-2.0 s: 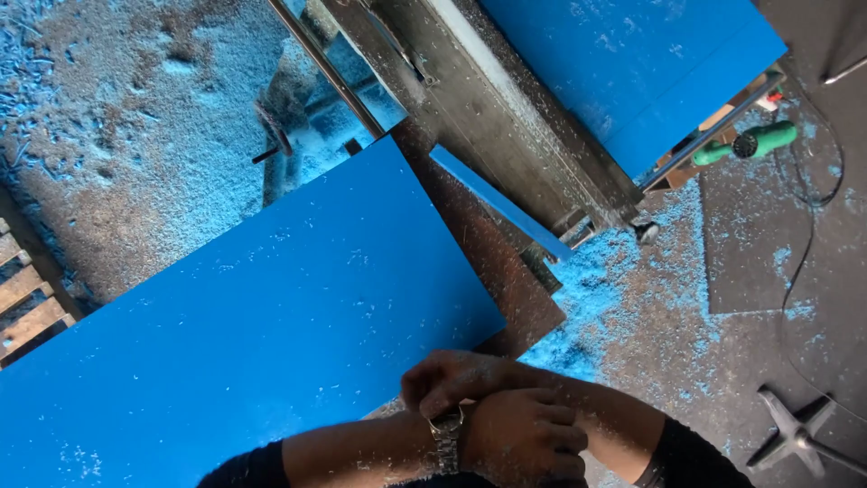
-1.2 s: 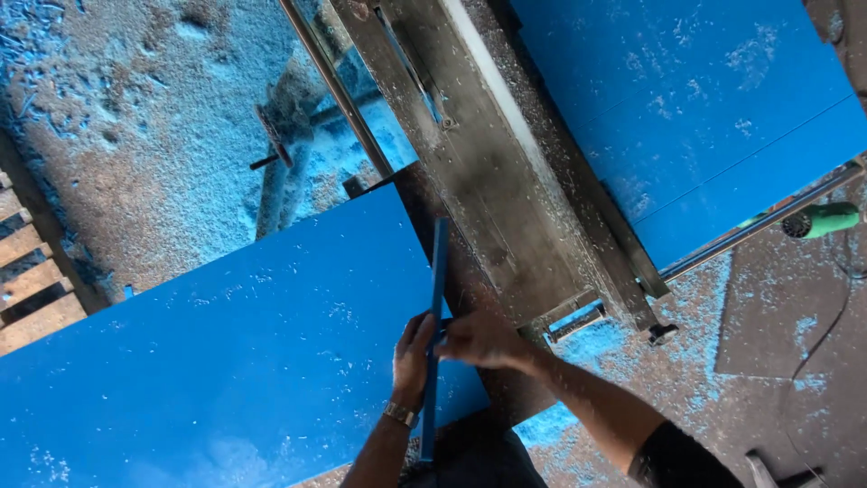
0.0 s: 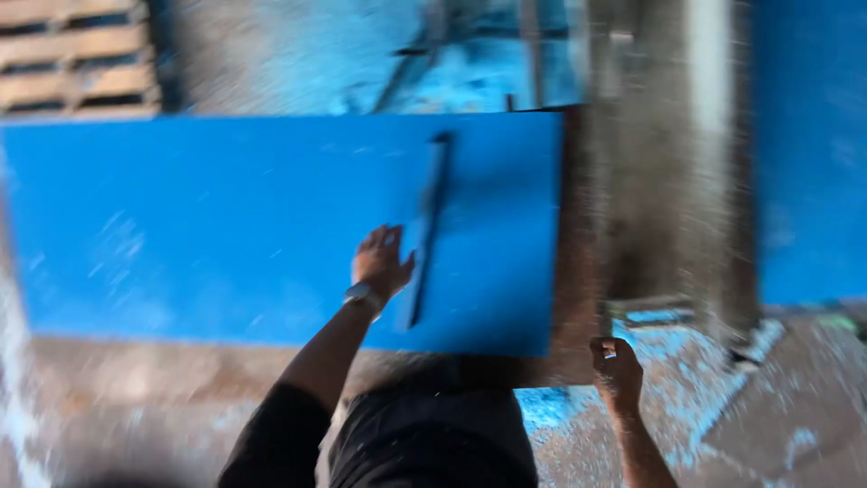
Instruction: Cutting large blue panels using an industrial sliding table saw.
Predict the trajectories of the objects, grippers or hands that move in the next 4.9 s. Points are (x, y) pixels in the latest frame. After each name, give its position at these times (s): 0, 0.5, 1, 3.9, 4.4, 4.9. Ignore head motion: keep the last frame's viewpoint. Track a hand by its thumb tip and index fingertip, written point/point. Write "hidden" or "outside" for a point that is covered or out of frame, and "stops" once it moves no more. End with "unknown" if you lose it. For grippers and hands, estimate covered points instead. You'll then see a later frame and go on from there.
large blue panel: (284, 230) (284, 230) (284, 230) (410, 206) (404, 211) (395, 217)
left hand: (411, 249)/(396, 226) (345, 295)/(343, 283) (217, 262)/(209, 248) unknown
right hand: (598, 345)/(602, 345) (300, 322)/(283, 309) (251, 335)/(256, 336) (616, 294)/(613, 334) (630, 337)/(606, 362) (688, 431)/(676, 439)

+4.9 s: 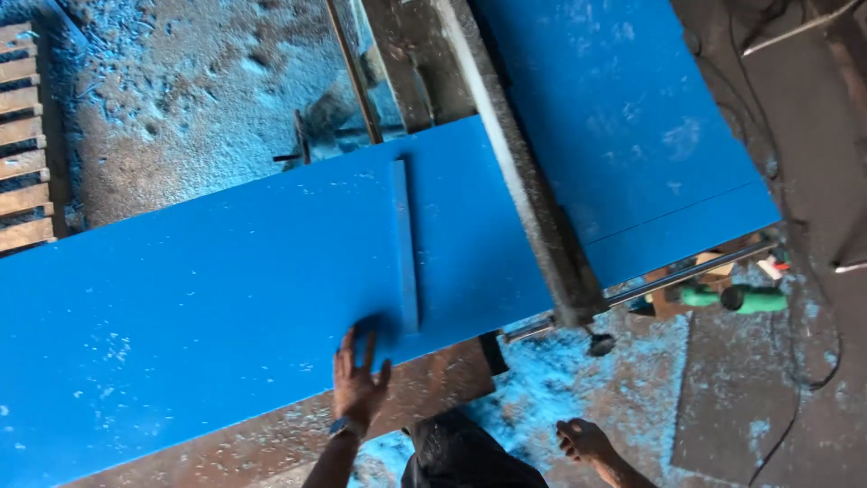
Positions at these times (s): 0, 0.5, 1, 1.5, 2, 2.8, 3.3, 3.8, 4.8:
narrow blue push stick: (405, 245) (405, 245) (405, 245) (405, 245) (405, 245) (405, 245) (405, 245) (405, 245) (539, 343)
large blue panel: (251, 298) (285, 335) (285, 335) (285, 335) (285, 335) (285, 335) (285, 335) (285, 335) (286, 271)
left hand: (390, 362)/(373, 332) (557, 370)/(532, 350) (564, 296)/(523, 294) (653, 322)/(629, 300) (679, 319)/(659, 315) (648, 316)/(626, 294) (629, 319)/(592, 304) (451, 326)/(422, 323) (430, 349)/(403, 304)
right hand: (577, 434)/(571, 446) (713, 356)/(724, 374) (783, 280)/(775, 282) (734, 213)/(721, 212) (804, 124)/(774, 157) outside (778, 165)/(775, 175) (632, 259)/(628, 273) (571, 418)/(574, 419)

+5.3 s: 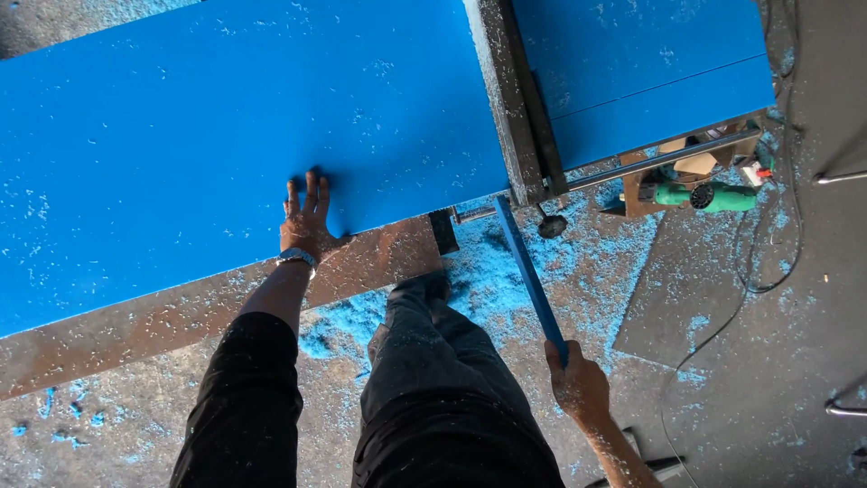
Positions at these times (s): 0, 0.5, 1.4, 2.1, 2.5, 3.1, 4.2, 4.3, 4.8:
narrow blue push stick: (531, 281) (530, 280) (529, 285) (526, 275) (524, 268) (518, 243) (502, 184) (503, 177) (497, 142)
large blue panel: (230, 142) (232, 148) (197, 163) (188, 148) (192, 141) (201, 121) (201, 79) (198, 73) (205, 49)
brown metal sliding saw table: (203, 305) (203, 305) (167, 325) (161, 310) (151, 294) (154, 270) (140, 201) (139, 190) (131, 149)
left hand: (351, 238)/(323, 180) (327, 254)/(293, 192) (319, 257)/(276, 195) (314, 243)/(272, 179) (312, 238)/(270, 175) (310, 220)/(268, 154) (297, 164)/(254, 95) (298, 160)/(256, 90) (297, 129)/(253, 59)
right hand: (549, 351)/(561, 360) (547, 349)/(562, 360) (545, 351)/(560, 364) (540, 339)/(555, 353) (536, 336)/(552, 349) (531, 314)/(546, 330) (514, 254)/(535, 268) (513, 248)/(533, 263) (508, 212)/(526, 230)

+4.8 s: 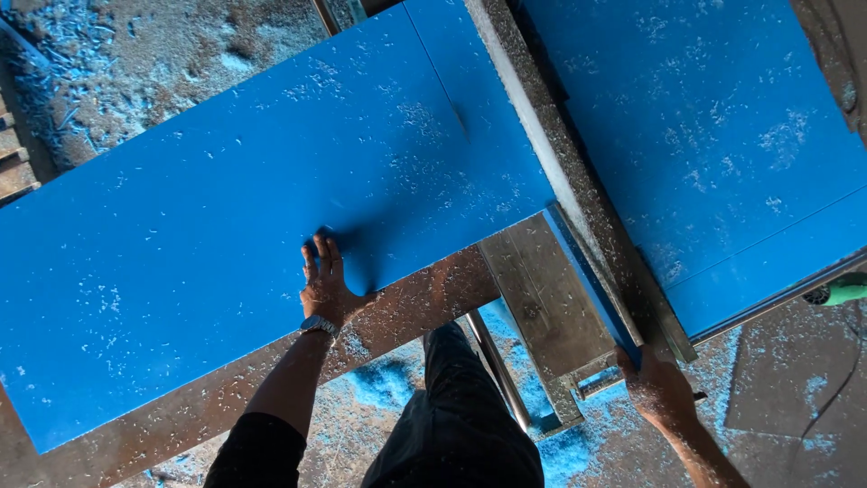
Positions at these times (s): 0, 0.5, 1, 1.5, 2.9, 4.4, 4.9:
narrow blue push stick: (593, 287) (577, 253) (563, 218) (507, 131) (277, 74) stops
large blue panel: (264, 217) (249, 166) (228, 139) (169, 106) outside outside outside
cut blue panel strip: hidden hidden (438, 51) outside outside outside outside
brown metal sliding saw table: (244, 382) (236, 334) (216, 316) (169, 259) (383, 56) stops
left hand: (379, 295)/(328, 241) (361, 269)/(309, 214) (351, 249)/(298, 194) (321, 210)/(269, 156) (287, 126)/(231, 88) unknown
right hand: (619, 358)/(639, 371) (604, 323)/(626, 339) (593, 289)/(613, 301) (531, 197)/(563, 218) outside outside outside

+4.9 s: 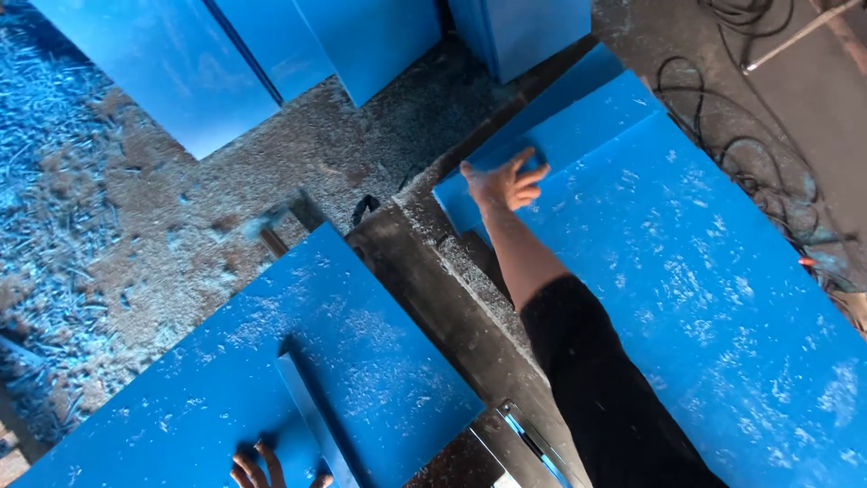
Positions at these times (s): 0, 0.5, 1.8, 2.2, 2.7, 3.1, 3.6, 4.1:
narrow blue push stick: (318, 427) (318, 427) (419, 448) outside outside (433, 487) outside outside
large blue panel: (271, 400) (271, 400) outside outside outside outside outside outside
cut blue panel strip: (555, 152) (522, 133) (495, 199) hidden hidden hidden hidden hidden
brown metal sliding saw table: (461, 464) (461, 464) outside outside outside outside outside outside
right hand: (466, 162)/(536, 154) (465, 156)/(524, 138) (371, 469)/(398, 453) outside outside outside outside outside

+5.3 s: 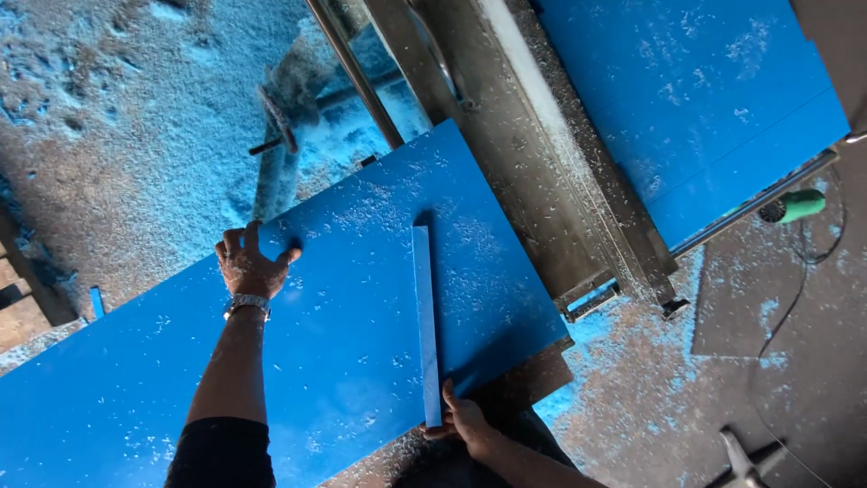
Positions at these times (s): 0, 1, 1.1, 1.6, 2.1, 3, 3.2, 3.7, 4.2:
large blue panel: (264, 346) (339, 336) (339, 336) (339, 336) (339, 336) (324, 325) (310, 329) (279, 356) (307, 339)
brown metal sliding saw table: (393, 461) (465, 440) stops
left hand: (300, 254)/(258, 227) (436, 305)/(407, 283) (440, 305)/(410, 283) (440, 308)/(408, 286) (439, 306)/(411, 281) (249, 370)/(210, 369) (173, 401)/(126, 421) (156, 394)/(112, 417) (149, 422)/(107, 447)
right hand: (451, 386)/(434, 411) (530, 194)/(540, 164) (557, 250)/(559, 224) (534, 184)/(530, 182) (589, 304)/(601, 308) (431, 412)/(393, 380) (425, 398)/(375, 370) (399, 422)/(341, 403) (422, 400)/(376, 390)

